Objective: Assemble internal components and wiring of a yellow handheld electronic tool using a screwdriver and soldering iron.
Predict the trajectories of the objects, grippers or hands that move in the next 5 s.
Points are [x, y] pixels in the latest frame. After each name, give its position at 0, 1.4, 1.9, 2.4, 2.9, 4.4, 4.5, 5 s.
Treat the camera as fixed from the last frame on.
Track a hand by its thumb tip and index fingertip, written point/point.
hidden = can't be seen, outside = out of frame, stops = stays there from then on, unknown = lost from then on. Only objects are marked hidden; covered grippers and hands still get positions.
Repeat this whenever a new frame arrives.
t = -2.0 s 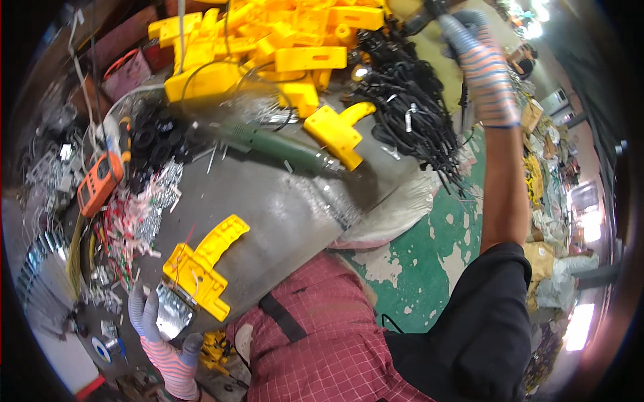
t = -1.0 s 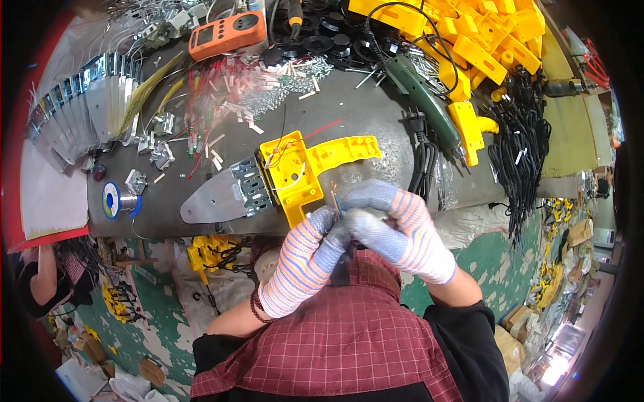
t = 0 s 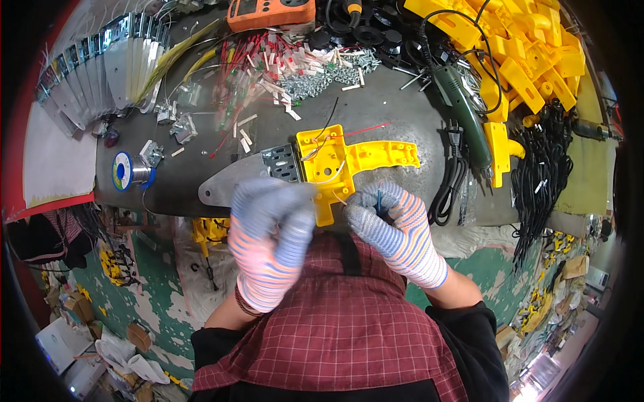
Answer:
white insulating sleeve: hidden hidden [332, 206] [340, 210] [336, 207] [341, 207] [341, 210] [351, 204]
left hand: [316, 205]/[311, 186] [246, 123]/[243, 116] [329, 216]/[325, 206] [332, 222]/[336, 211] [328, 220]/[335, 206] [338, 217]/[333, 214] [336, 218]/[333, 218] [332, 226]/[342, 220]
right hand: [350, 216]/[350, 213] [371, 200]/[371, 194] [365, 216]/[366, 211] [361, 214]/[365, 207] [360, 217]/[369, 215] [359, 227]/[361, 213] [358, 231]/[359, 215] [361, 222]/[361, 215]

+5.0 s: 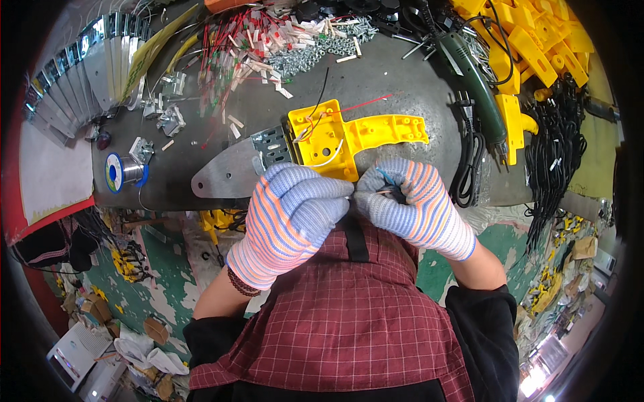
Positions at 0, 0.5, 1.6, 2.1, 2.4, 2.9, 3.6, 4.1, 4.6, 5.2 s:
left hand: [333, 212]/[344, 205] [337, 202]/[328, 161] [295, 155]/[307, 141] [292, 164]/[299, 150] [355, 198]/[358, 171] [292, 209]/[280, 201] [322, 161]/[319, 146] [319, 155]/[323, 137] [333, 159]/[334, 147] [335, 157]/[332, 145]
right hand: [365, 206]/[365, 198] [384, 197]/[388, 186] [368, 196]/[368, 194] [367, 204]/[369, 197] [371, 200]/[366, 206] [363, 173]/[353, 150] [338, 114]/[338, 99] [337, 168]/[345, 159] [353, 150]/[365, 152] [355, 155]/[359, 146]

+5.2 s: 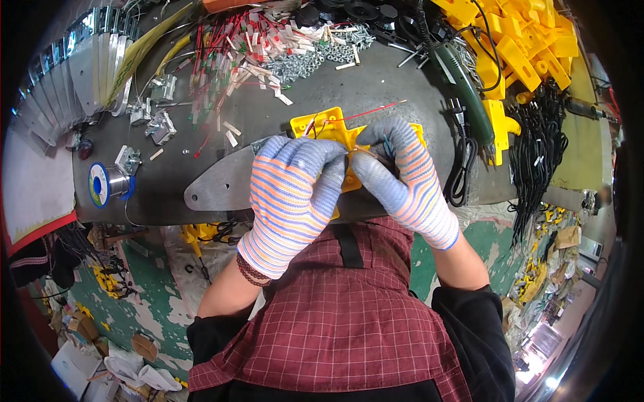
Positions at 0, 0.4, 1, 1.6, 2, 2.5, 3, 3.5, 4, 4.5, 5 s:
black power cord: [462, 167] [462, 166] [461, 166] [462, 166] [462, 157] [464, 156] [462, 156] [463, 156] [466, 154] [475, 161] [462, 157]
left hand: [339, 166]/[337, 154] [333, 161]/[329, 151] [335, 164]/[335, 151] [333, 170]/[338, 158] [335, 170]/[341, 156] [337, 171]/[339, 157] [333, 170]/[337, 163] [332, 169]/[334, 159] [328, 168]/[330, 158] [368, 105]/[367, 81] [356, 98]/[356, 98]
right hand: [360, 163]/[361, 154] [364, 157]/[368, 144] [357, 164]/[357, 153] [361, 175]/[359, 159] [364, 186]/[355, 171] [368, 178]/[360, 154] [362, 187]/[350, 172] [364, 184]/[354, 168] [383, 165]/[377, 170] [406, 167]/[412, 160] [356, 126]/[362, 123]

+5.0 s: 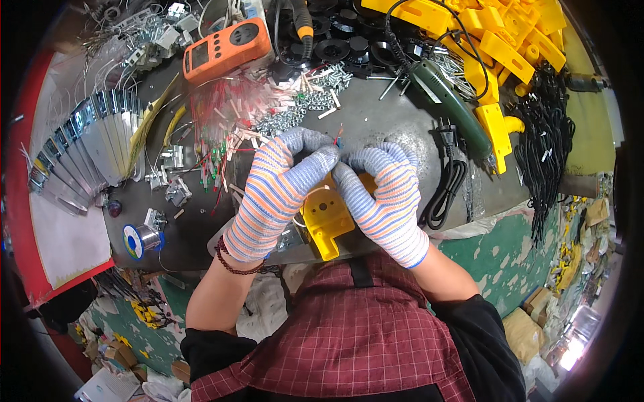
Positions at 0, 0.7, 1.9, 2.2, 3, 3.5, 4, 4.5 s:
black power cord: [446, 187] [421, 222] [417, 227] [421, 229] [408, 230] [419, 204] [423, 207] [427, 219]
small translucent wire cap: hidden hidden hidden hidden hidden hidden [354, 132] [366, 156]
left hand: [330, 154]/[333, 151] [343, 163]/[348, 155] [345, 174]/[341, 167] [345, 176]/[341, 165] [350, 193]/[349, 176] [351, 184]/[347, 177] [340, 178]/[340, 168] [338, 174]/[338, 167]
right hand: [340, 174]/[345, 170] [381, 146]/[363, 125] [372, 186]/[371, 176] [379, 167]/[371, 152] [365, 192]/[370, 181] [289, 113]/[290, 97] [365, 132]/[364, 129] [375, 164]/[373, 155]

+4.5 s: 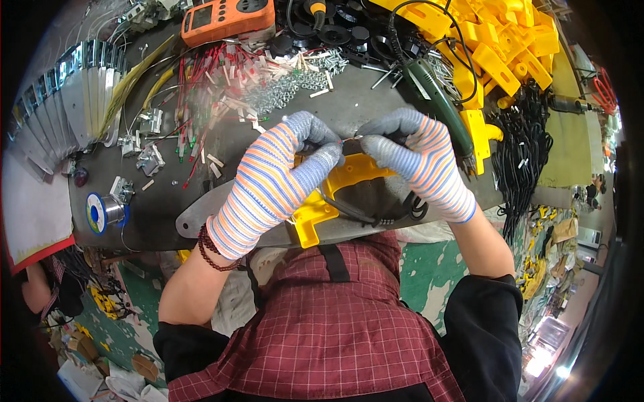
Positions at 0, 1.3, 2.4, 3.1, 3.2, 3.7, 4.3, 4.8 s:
black power cord: [417, 204] [419, 199] [435, 181] [452, 182] [454, 179] [452, 178] [448, 177] [439, 188]
small translucent wire cap: [359, 137] [353, 149] [340, 156] [340, 169] [343, 166] [324, 143] stops
left hand: [330, 151]/[330, 144] [336, 166]/[327, 150] [331, 168]/[330, 159] [333, 177]/[329, 171] [337, 175]/[332, 171] [320, 143]/[314, 135] [319, 136]/[320, 128] [262, 220]/[248, 183]
right hand: [369, 145]/[366, 138] [361, 156]/[354, 146] [359, 232]/[360, 212] [396, 228]/[399, 213] [396, 219]/[400, 204] [388, 187]/[390, 170] [386, 197]/[391, 177] [381, 216]/[386, 187]

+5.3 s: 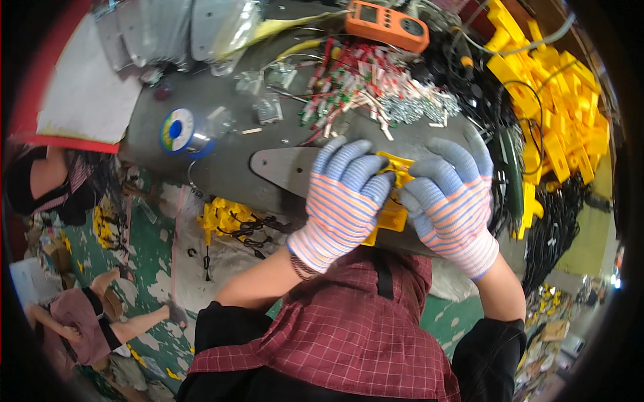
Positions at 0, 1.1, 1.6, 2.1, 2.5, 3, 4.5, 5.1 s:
length of solder wire: hidden hidden [284, 243] [293, 324] [320, 277] [353, 215] [385, 206] [388, 205]
black and orange soldering iron: [466, 61] [466, 61] [466, 61] [466, 61] [466, 61] [466, 61] [513, 223] [515, 226]
left hand: [380, 190]/[388, 177] [252, 220]/[254, 217] [171, 129]/[202, 107] [142, 256]/[151, 258] [335, 286]/[334, 251] [334, 231]/[330, 224] [369, 227]/[360, 224] [367, 228]/[363, 221]
right hand: [416, 195]/[417, 190] [312, 302]/[304, 281] [313, 300]/[298, 290] [333, 331]/[314, 323] [402, 292]/[409, 280] [481, 145]/[481, 128] [552, 259]/[570, 217] [560, 257]/[576, 223]

